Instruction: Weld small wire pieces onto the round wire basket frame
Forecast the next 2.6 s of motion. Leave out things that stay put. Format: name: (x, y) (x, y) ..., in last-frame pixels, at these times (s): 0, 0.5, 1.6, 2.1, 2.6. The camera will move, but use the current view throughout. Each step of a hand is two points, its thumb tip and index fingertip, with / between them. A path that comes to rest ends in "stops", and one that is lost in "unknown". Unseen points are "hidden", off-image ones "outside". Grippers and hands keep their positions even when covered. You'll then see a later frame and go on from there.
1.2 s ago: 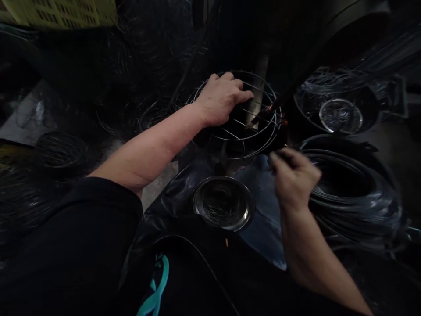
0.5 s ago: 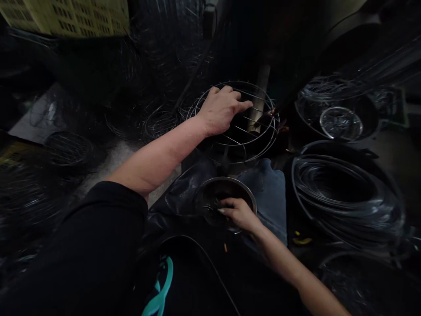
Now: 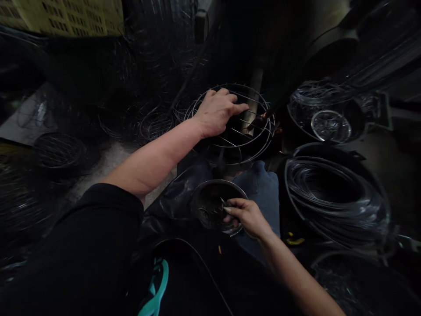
round wire basket frame: (231, 124) (236, 123) (236, 110) (239, 109) (240, 109)
small wire piece: (223, 202) (237, 194) (252, 134) (253, 133) (259, 129)
left hand: (228, 118)/(247, 109) (227, 116)/(250, 105) (236, 104)/(259, 104) (236, 103)/(261, 102) (236, 101)/(263, 101)
right hand: (224, 208)/(225, 208) (234, 196)/(240, 197) (253, 137)/(250, 138) (251, 137)/(249, 136) (260, 131)/(260, 132)

